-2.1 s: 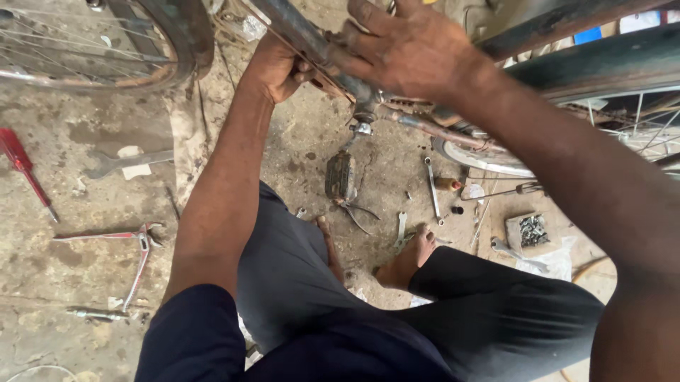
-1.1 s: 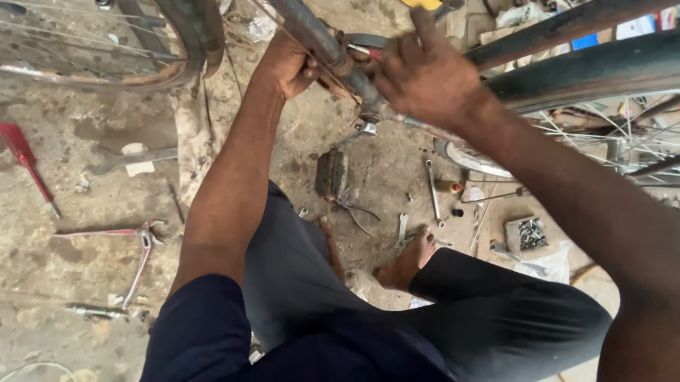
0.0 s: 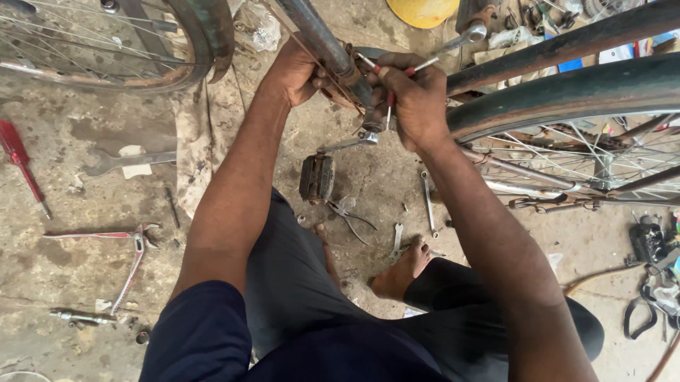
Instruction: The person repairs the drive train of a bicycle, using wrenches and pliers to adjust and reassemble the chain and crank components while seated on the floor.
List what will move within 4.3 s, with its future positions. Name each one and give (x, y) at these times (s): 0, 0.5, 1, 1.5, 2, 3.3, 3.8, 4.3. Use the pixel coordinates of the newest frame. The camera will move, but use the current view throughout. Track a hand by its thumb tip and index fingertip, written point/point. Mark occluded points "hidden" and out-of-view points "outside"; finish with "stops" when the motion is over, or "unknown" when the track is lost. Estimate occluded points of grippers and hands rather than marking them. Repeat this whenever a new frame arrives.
red Y-shaped three-way wrench: (395, 81) (398, 77) (401, 74) (396, 76) (415, 82) hidden (395, 80) (398, 61)
right hand: (386, 67)/(379, 63) (386, 74)/(374, 65) (387, 72)/(386, 61) (381, 68)/(377, 63) (394, 72)/(385, 64) (386, 67)/(373, 58) (383, 73)/(377, 61) (369, 70)/(367, 63)

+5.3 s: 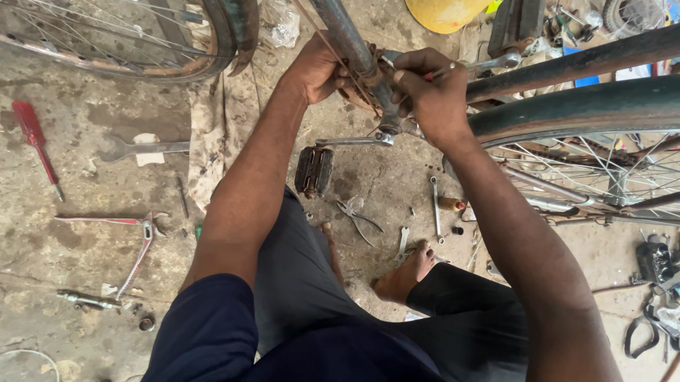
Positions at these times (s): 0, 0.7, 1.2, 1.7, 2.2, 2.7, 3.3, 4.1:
red Y-shaped three-way wrench: (419, 79) (416, 81) (415, 82) (414, 83) (414, 84) (410, 83) (406, 82) (412, 57)
right hand: (399, 77)/(395, 70) (411, 63)/(401, 58) (405, 73)/(399, 63) (408, 68)/(399, 63) (400, 71)/(396, 60) (408, 72)/(400, 67) (400, 71)/(394, 59) (395, 63)/(385, 57)

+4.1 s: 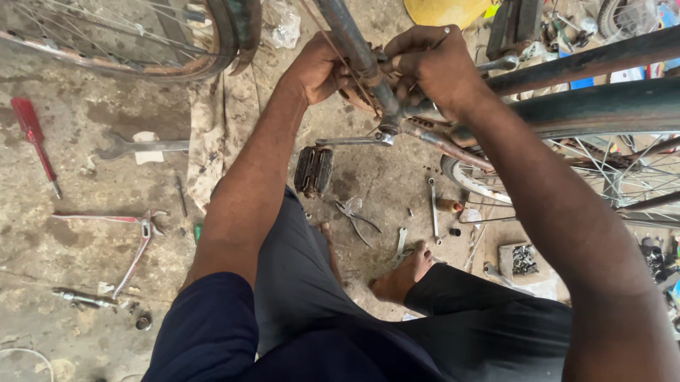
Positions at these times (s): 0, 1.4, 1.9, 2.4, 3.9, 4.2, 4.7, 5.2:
red Y-shaped three-way wrench: (423, 53) (381, 115) (354, 261) stops
left hand: (361, 44)/(364, 49) (341, 73)/(343, 68) (362, 102)/(350, 81) (370, 101)/(360, 94) (371, 101)/(362, 100) (370, 103)/(365, 98) (352, 80)/(364, 88) (358, 85)/(366, 95)
right hand: (398, 62)/(388, 55) (370, 117)/(371, 108) (387, 139)/(388, 129) (391, 95)/(390, 87) (389, 99)/(387, 93) (385, 91)/(387, 95) (395, 101)/(394, 93) (381, 96)/(381, 90)

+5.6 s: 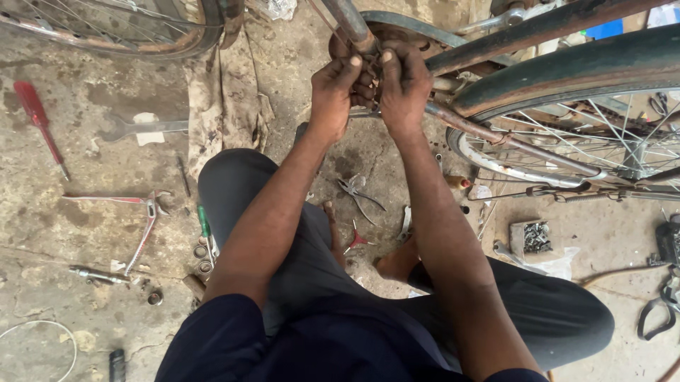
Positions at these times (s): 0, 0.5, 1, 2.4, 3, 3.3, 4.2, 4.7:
grey steel pliers: (358, 196) (358, 196) (358, 196) (385, 167) (362, 4) outside (350, 8) (353, 6)
left hand: (357, 60)/(365, 70) (359, 68)/(362, 71) (370, 71)/(365, 51) outside outside outside outside outside
right hand: (389, 54)/(386, 50) (385, 56)/(383, 50) (407, 154)/(406, 150) (385, 201)/(378, 177) (380, 50)/outside (378, 48)/outside (363, 39)/outside (356, 38)/outside

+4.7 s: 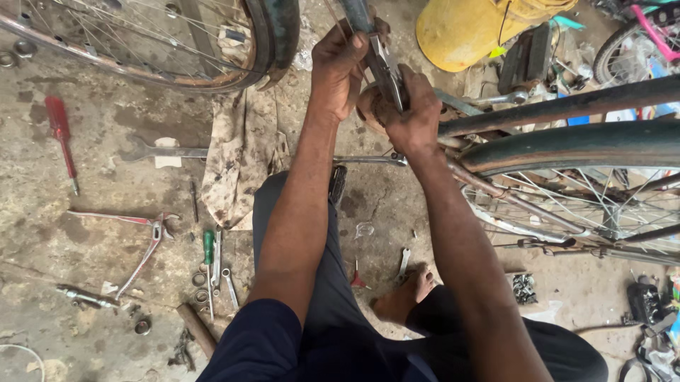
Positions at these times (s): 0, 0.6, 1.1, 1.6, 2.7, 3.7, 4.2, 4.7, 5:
grey steel pliers: (390, 72) (402, 79) (397, 74) (395, 68) (401, 83) (392, 245) stops
left hand: (362, 38)/(370, 16) (354, 36)/(365, 10) (357, 44)/(372, 16) (364, 50)/(373, 18) (377, 62)/(371, 32) (389, 91)/(385, 71) (381, 95)/(378, 75) (359, 101)/(363, 86) (372, 126)/(375, 114)
right hand: (386, 95)/(404, 60) (397, 107)/(414, 70) (403, 110)/(420, 64) (386, 105)/(423, 57) (402, 110)/(414, 77) (389, 186)/(384, 173) (434, 89)/(434, 82) (445, 92)/(442, 82) (444, 92)/(440, 84)

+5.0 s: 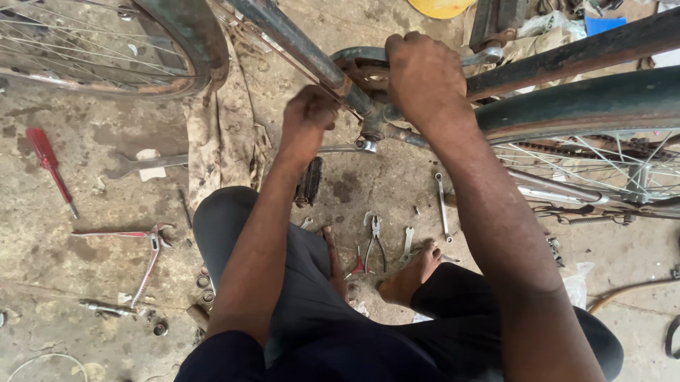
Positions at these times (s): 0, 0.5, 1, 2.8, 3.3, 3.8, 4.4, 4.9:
grey steel pliers: (375, 240) (375, 240) (373, 236) hidden hidden (395, 69) (395, 65) (379, 147)
left hand: (332, 116)/(334, 103) (326, 80)/(326, 60) (335, 73)/(332, 54) (348, 63)/(351, 53) (349, 62)/(351, 51) (347, 57)/(349, 52) stops
right hand: (406, 67)/(401, 57) (404, 66)/(401, 59) (369, 228)/(387, 219) unknown

